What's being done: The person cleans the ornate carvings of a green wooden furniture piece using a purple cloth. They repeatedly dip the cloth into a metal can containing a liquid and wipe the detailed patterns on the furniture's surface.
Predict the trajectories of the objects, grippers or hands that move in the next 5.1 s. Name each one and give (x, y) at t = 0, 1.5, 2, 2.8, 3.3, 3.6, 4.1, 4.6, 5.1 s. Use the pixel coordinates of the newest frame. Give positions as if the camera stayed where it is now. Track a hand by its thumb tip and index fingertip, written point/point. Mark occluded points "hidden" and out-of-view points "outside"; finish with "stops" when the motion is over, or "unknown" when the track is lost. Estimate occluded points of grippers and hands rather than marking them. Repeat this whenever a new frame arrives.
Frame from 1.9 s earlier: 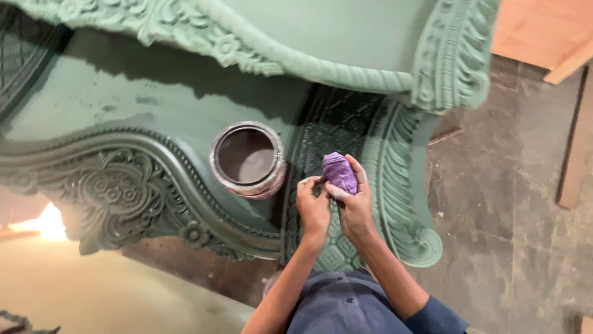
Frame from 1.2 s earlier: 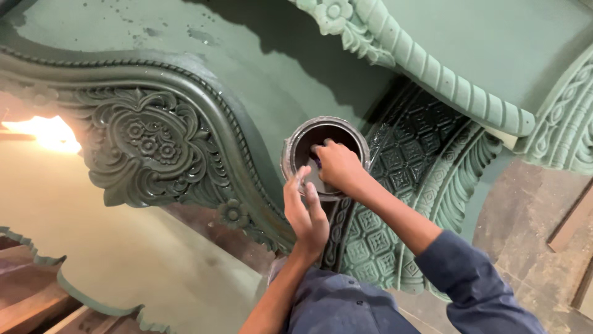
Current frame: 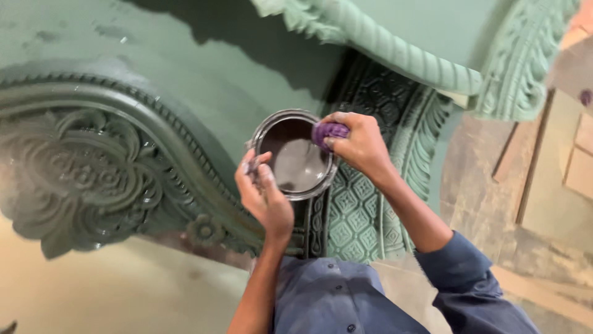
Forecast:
purple cloth: (329, 135) (345, 188) (342, 219) (353, 206) (332, 239) (338, 198) (334, 219) (342, 210) (345, 189)
left hand: (261, 170)/(252, 153) (314, 245)/(313, 239) (310, 250)/(307, 242) (322, 244)/(319, 236) (323, 248)/(320, 240) (318, 248)/(315, 241) (321, 247)/(318, 239) (319, 242)/(315, 234) (324, 234)/(320, 227)
right hand: (327, 142)/(320, 125) (347, 189)/(339, 186) (345, 219)/(333, 217) (366, 204)/(356, 192) (340, 257)/(332, 251) (347, 210)/(339, 199) (344, 229)/(333, 215) (346, 222)/(339, 210) (346, 197)/(340, 189)

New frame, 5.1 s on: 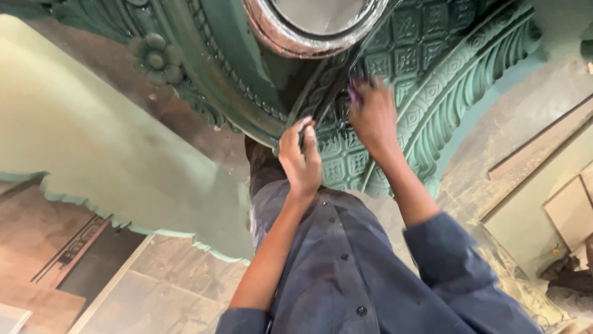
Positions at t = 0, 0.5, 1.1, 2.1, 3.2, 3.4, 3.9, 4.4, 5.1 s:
purple cloth: (356, 92) (333, 131) (324, 154) (310, 154) (315, 155) (330, 130) (327, 145) (318, 150) (312, 167)
left hand: (308, 130)/(308, 120) (296, 143)/(297, 134) (286, 162)/(285, 153) (276, 176)/(273, 167) (262, 187)/(258, 176) (267, 183)/(265, 173) stops
right hand: (353, 103)/(350, 89) (328, 159)/(322, 133) (320, 178)/(315, 156) (318, 171)/(312, 152) (322, 177)/(305, 160) (332, 154)/(322, 135) (327, 146)/(321, 126) (321, 153)/(319, 135) (315, 171)/(311, 156)

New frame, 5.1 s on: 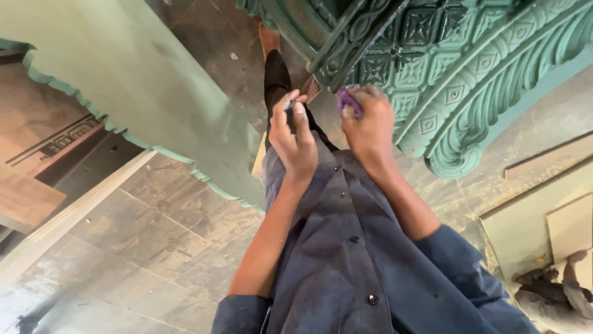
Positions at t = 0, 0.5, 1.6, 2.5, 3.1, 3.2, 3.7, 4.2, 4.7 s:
purple cloth: (349, 100) (361, 76) outside (431, 34) (408, 69) (472, 15) outside outside outside
left hand: (297, 105)/(296, 92) (303, 93)/(300, 81) (320, 73)/(317, 61) (345, 53)/(343, 40) (347, 52)/(348, 39) (347, 53)/(348, 38) outside outside outside
right hand: (351, 106)/(351, 86) (353, 90)/(352, 72) (438, 21)/outside (445, 36)/(433, 38) (419, 76)/(411, 65) (474, 22)/(475, 1) outside outside outside

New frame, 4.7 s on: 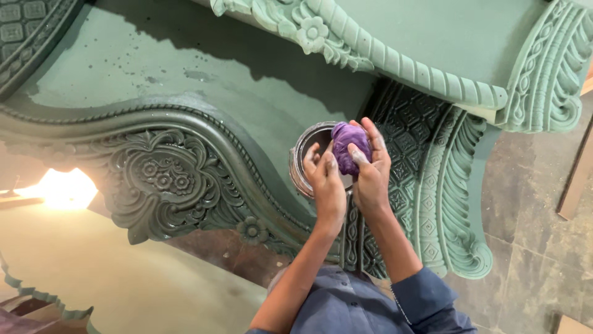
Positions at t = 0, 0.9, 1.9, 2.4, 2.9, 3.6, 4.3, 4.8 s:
purple cloth: (350, 147) (344, 145) (319, 159) (346, 152) (345, 154) (342, 148) (349, 140) (342, 144)
left hand: (330, 153)/(331, 138) (314, 152)/(323, 145) (287, 163)/(293, 150) (316, 154)/(318, 145) (323, 150)/(326, 136) (320, 161)/(320, 149) (320, 165)/(326, 153) (342, 164)/(346, 149)
right hand: (350, 147)/(361, 120) (340, 152)/(346, 125) (324, 166)/(319, 151) (350, 127)/(339, 140) (340, 151)/(339, 134) (337, 156)/(336, 129) (358, 137)/(340, 130) (335, 129)/(331, 126)

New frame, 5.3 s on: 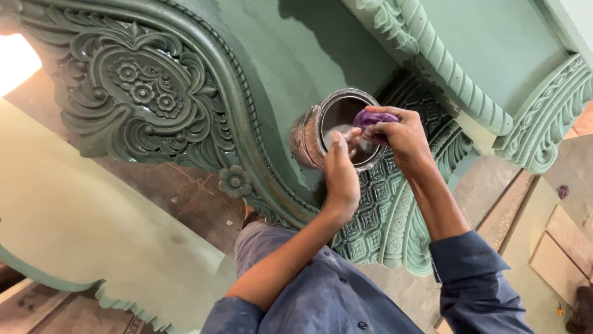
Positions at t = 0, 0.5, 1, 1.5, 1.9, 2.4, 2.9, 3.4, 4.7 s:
purple cloth: (374, 124) (339, 134) (371, 127) (403, 115) (432, 103) (387, 113) (403, 126) (398, 168) (379, 232)
left hand: (334, 135)/(359, 130) (310, 130)/(336, 124) (310, 127)/(336, 121) (312, 127)/(337, 123) (311, 125)/(334, 122) (307, 120)/(329, 116) (313, 126)/(333, 121) (321, 140)/(340, 135) (355, 193)/(363, 194)
right hand: (371, 128)/(366, 110) (332, 130)/(334, 123) (367, 117)/(361, 112) (399, 108)/(394, 96) (431, 92)/(426, 79) (388, 107)/(385, 96) (407, 119)/(402, 109) (399, 164)/(393, 152) (379, 236)/(373, 224)

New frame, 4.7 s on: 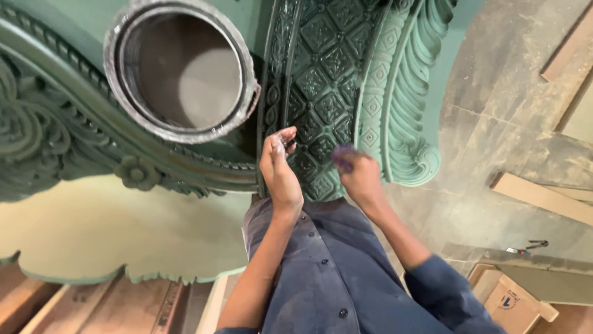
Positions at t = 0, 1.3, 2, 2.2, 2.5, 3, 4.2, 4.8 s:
purple cloth: (345, 158) (323, 107) (348, 83) (326, 175) (339, 147) (329, 129) (342, 141) (348, 130)
left hand: (272, 139)/(292, 131) (305, 98)/(310, 89) (293, 102)/(297, 94) (293, 110)/(297, 102) (293, 120)/(297, 112) (296, 133)/(298, 124) (294, 157)/(294, 147) (294, 162)/(294, 152)
right hand: (345, 162)/(336, 150) (321, 118)/(318, 101) (345, 97)/(345, 80) (321, 181)/(322, 164) (336, 152)/(342, 136) (328, 140)/(339, 119) (317, 158)/(330, 136) (342, 142)/(355, 123)

